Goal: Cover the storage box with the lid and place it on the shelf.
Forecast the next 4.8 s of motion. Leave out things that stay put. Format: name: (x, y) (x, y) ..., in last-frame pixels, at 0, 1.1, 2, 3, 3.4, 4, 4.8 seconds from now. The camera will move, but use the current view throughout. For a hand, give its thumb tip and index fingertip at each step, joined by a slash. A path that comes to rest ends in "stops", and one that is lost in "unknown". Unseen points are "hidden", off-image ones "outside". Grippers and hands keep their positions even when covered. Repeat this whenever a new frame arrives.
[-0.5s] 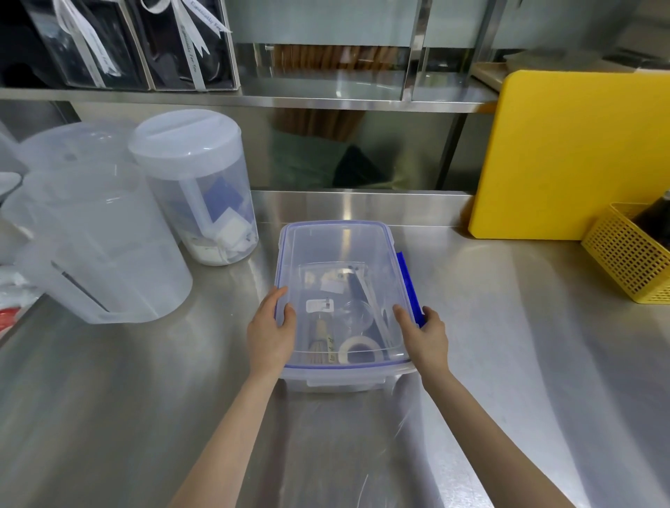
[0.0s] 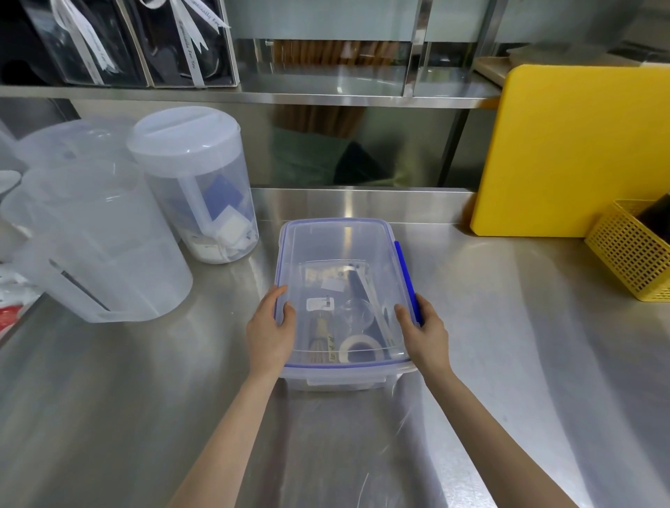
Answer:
clear plastic storage box with blue-latched lid: (342, 304) (342, 304) (343, 303) (344, 308) (351, 297) (365, 203) (353, 95)
left hand: (284, 301)/(284, 284) (287, 301)/(274, 303) (288, 297)/(274, 297) (289, 338)/(289, 335) (298, 317)/(299, 311) (302, 212)/(305, 218) (296, 79)/(301, 101)
right hand: (397, 303)/(409, 291) (399, 302)/(408, 291) (396, 303)/(411, 293) (396, 334)/(395, 340) (405, 314)/(401, 320) (426, 209)/(432, 215) (407, 80)/(409, 100)

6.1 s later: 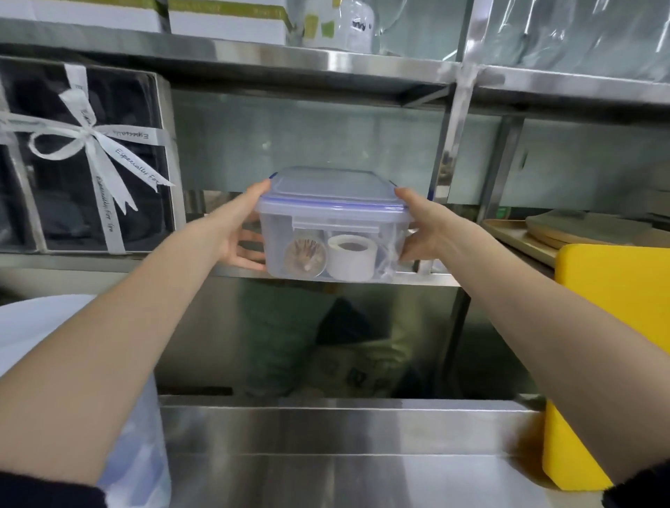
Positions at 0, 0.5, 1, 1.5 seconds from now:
left hand: (280, 180)/(288, 217) (285, 177)/(288, 205) (281, 173)/(283, 202) (280, 173)/(271, 177)
right hand: (388, 189)/(387, 216) (383, 182)/(380, 208) (384, 182)/(387, 209) (378, 182)/(404, 179)

